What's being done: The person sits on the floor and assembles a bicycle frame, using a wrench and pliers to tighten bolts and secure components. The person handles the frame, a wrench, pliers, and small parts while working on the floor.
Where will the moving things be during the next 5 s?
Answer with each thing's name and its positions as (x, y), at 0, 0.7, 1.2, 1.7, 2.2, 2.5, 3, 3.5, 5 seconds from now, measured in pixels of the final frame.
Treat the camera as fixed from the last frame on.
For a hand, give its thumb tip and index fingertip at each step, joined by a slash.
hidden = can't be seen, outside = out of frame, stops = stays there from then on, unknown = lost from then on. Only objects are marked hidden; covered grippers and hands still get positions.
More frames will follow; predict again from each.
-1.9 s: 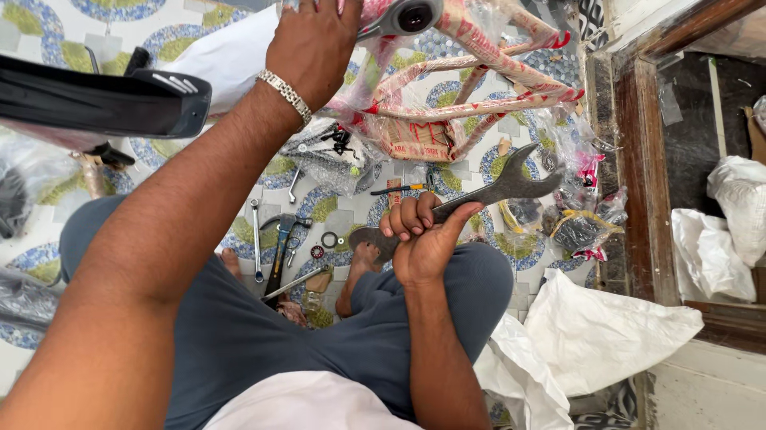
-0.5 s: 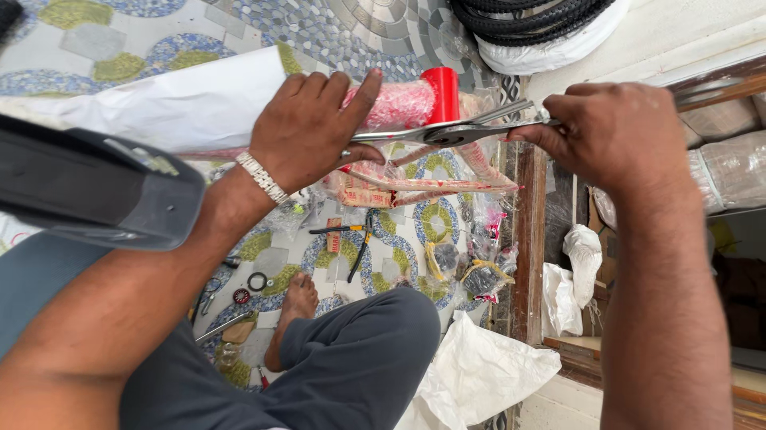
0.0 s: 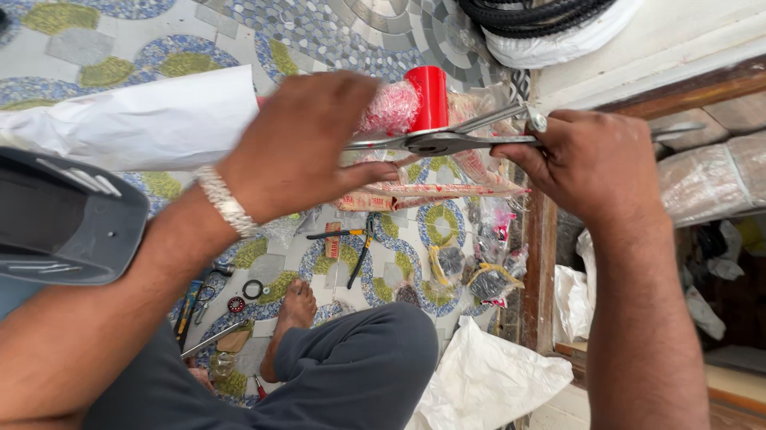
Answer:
red bicycle frame in protective wrapping: (389, 131) (388, 132) (393, 131) (396, 133) (398, 135) (401, 131) (402, 127) (394, 110) (437, 166)
large flat double open-ended wrench: (551, 139) (559, 135) (565, 141) (555, 148) (509, 167) (513, 165) (554, 143) (570, 125) (375, 219)
left hand: (387, 178)/(372, 84) (406, 161)/(431, 83) (390, 182)/(405, 58) (331, 139)/(372, 88) (340, 138)/(373, 85) (343, 129)/(375, 82) (341, 131)/(376, 85) (334, 133)/(376, 76) (317, 138)/(383, 79)
right hand: (499, 156)/(555, 156) (498, 159)/(556, 151) (495, 156)/(557, 152) (492, 157)/(549, 147) (481, 173)/(508, 149) (478, 169)/(512, 163) (514, 163)/(571, 157) (523, 136)/(586, 121) (397, 217)/(352, 232)

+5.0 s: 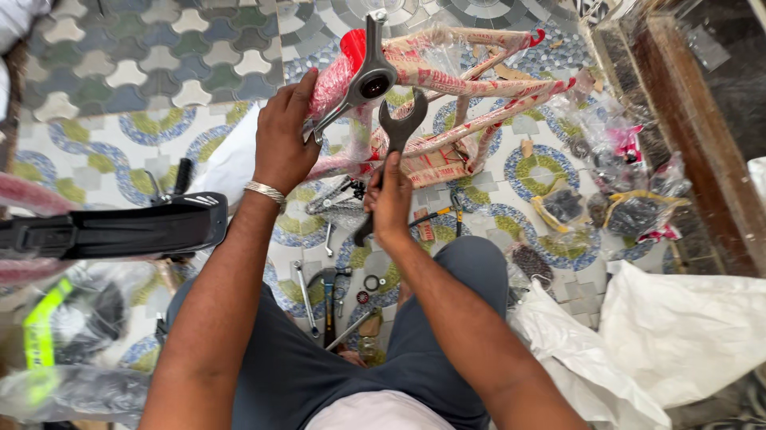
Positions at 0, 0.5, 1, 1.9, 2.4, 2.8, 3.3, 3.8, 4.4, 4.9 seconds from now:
red bicycle frame in protective wrapping: (401, 102) (405, 94) (402, 97) (405, 93) (410, 92) (406, 91) (403, 96) (392, 102) (387, 109) (381, 101)
large flat double open-ended wrench: (385, 167) (332, 155) (342, 138) (346, 137) (351, 153) (349, 148) (346, 154) (336, 160) stops
left hand: (310, 132)/(311, 70) (353, 135)/(321, 66) (372, 138)/(339, 57) (372, 133)/(342, 65) (376, 121)/(343, 72) (377, 117)/(345, 75) (373, 121)/(336, 79) (352, 153)/(320, 79) (328, 147)/(303, 89) (321, 127)/(302, 84)
right hand: (398, 157)/(378, 186) (349, 146)/(320, 169) (331, 143)/(310, 139) (329, 154)/(309, 153) (337, 167)/(310, 160) (332, 163)/(303, 154) (335, 168)/(307, 177) (338, 172)/(306, 165) (350, 167)/(332, 189) (348, 162)/(308, 179)

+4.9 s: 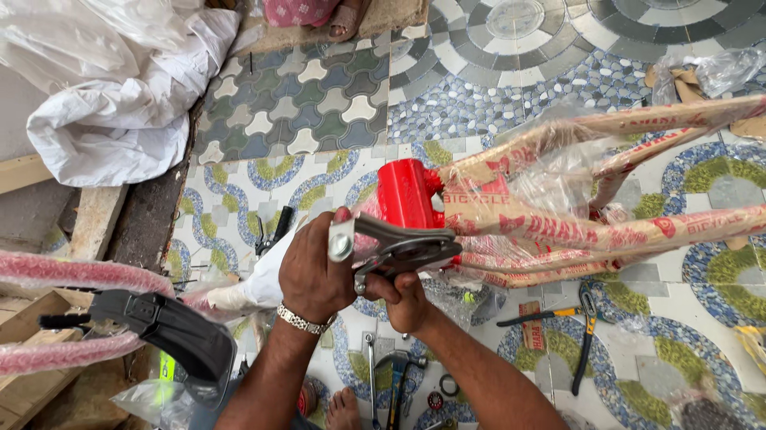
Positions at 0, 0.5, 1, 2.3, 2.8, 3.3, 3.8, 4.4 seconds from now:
red bicycle frame in protective wrapping: (455, 217) (452, 221) (457, 230) (455, 251) (465, 259) (469, 265) (451, 258) (452, 254)
large flat double open-ended wrench: (405, 263) (404, 261) (399, 267) (414, 245) (418, 247) (417, 257) (437, 335) (364, 374)
left hand: (372, 250)/(341, 209) (345, 242)/(334, 207) (336, 250)/(331, 215) (349, 248)/(347, 191) (375, 219)/(430, 193) (373, 222)/(436, 205) (369, 210)/(433, 187) (359, 206)/(426, 180)
right hand: (414, 281)/(370, 288) (409, 284)/(378, 289) (412, 287)/(367, 280) (429, 244)/(403, 268) (427, 245)/(406, 265) (425, 254)/(403, 273) (437, 330)/(425, 332) (366, 350)/(350, 340)

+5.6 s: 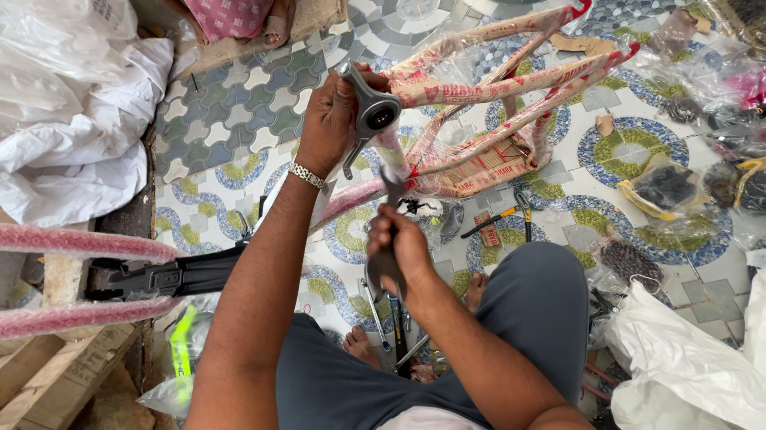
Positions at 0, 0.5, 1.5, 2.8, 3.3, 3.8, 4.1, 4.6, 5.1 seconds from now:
red bicycle frame in protective wrapping: (409, 110) (412, 113) (397, 124) (363, 157) (368, 162) (368, 159) (365, 159) (371, 152) (379, 156)
large flat double open-ended wrench: (388, 233) (387, 237) (447, 263) (417, 7) (357, 22) (356, 28) (363, 24) (542, 10) (476, 14)
left hand: (345, 81)/(380, 81) (352, 84)/(382, 85) (354, 110)/(337, 73) (347, 96)/(370, 79) (369, 123)/(379, 102) (367, 124)/(376, 97) (362, 122)/(377, 95) (374, 130)/(380, 103) (387, 131)/(379, 109)
right hand: (387, 211)/(378, 211) (389, 212)/(384, 214) (435, 262)/(466, 208) outside/(427, 3) outside outside outside outside outside

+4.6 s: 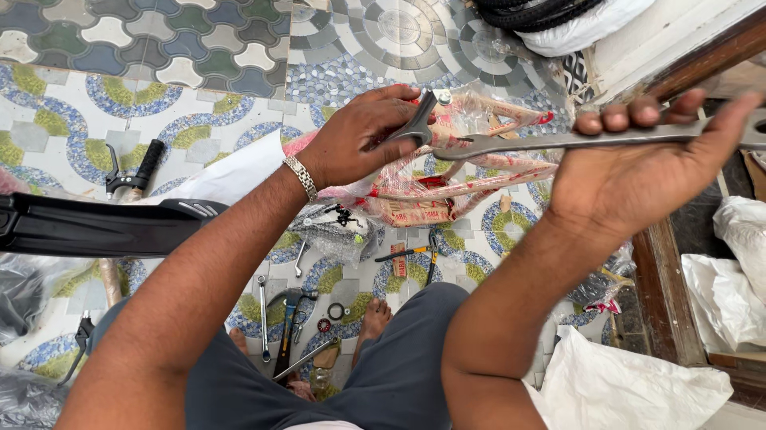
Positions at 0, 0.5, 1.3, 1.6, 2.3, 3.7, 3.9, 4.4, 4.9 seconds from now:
red bicycle frame in protective wrapping: (401, 173) (402, 177) (401, 181) (398, 186) (421, 187) (407, 180) stops
large flat double open-ended wrench: (586, 137) (537, 108) (533, 87) (524, 74) (511, 94) (484, 101) (481, 100) (483, 99) (479, 92)
left hand: (414, 155)/(416, 128) (417, 158)/(414, 134) (407, 168)/(424, 132) (406, 175)/(419, 142) (419, 178)/(431, 136) (460, 80)/(445, 131) (459, 77)/(440, 129) (457, 74)/(439, 125) (445, 65)/(439, 117)
right hand: (732, 120)/(664, 109) (630, 73)/(600, 80) (642, 56)/(586, 56) (627, 36)/(570, 40) (624, 42)/(561, 75) (626, 39)/(576, 61) (622, 36)/(564, 71) (618, 42)/(559, 70) (618, 37)/(551, 58)

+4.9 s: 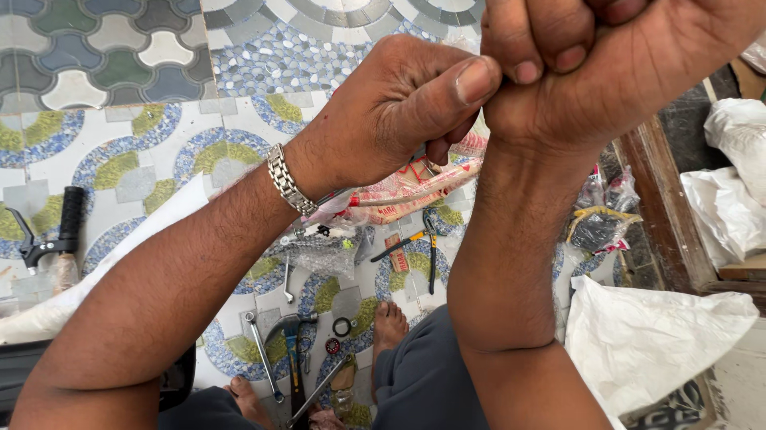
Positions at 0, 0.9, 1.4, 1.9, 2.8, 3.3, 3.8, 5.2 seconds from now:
red bicycle frame in protective wrapping: (395, 193) (395, 193) (395, 193) (392, 183) (369, 193) (363, 195) (303, 182) (281, 187)
large flat double open-ended wrench: (497, 74) (494, 118) (487, 131) (472, 109) (516, 301) (447, 339) (387, 372) (381, 375)
left hand: (476, 79)/(450, 139) (486, 113)/(452, 161) (417, 62)/(444, 106) (347, 211)/(326, 141) unknown
right hand: outside/(634, 13) outside/(639, 38) outside/(587, 71) outside/(548, 55) (521, 286)/(516, 298) (412, 369)/(420, 371) (390, 383)/(393, 377) (433, 323)/(435, 318)

